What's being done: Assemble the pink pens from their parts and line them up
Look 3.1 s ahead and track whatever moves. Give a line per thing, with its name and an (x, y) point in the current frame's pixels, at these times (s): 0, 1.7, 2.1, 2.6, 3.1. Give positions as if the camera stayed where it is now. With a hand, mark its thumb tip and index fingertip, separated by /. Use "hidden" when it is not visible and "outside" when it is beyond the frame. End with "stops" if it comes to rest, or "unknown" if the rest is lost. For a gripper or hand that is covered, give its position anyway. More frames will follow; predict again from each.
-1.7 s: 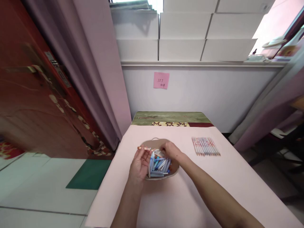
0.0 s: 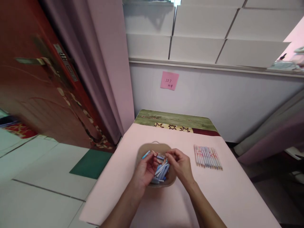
pink pen barrel: (158, 158) (143, 151) (151, 153) (153, 153) (154, 154)
left hand: (153, 153)/(153, 152) (142, 150)/(141, 149) (150, 153)/(150, 151) (151, 153)/(152, 152) (153, 154)/(154, 153)

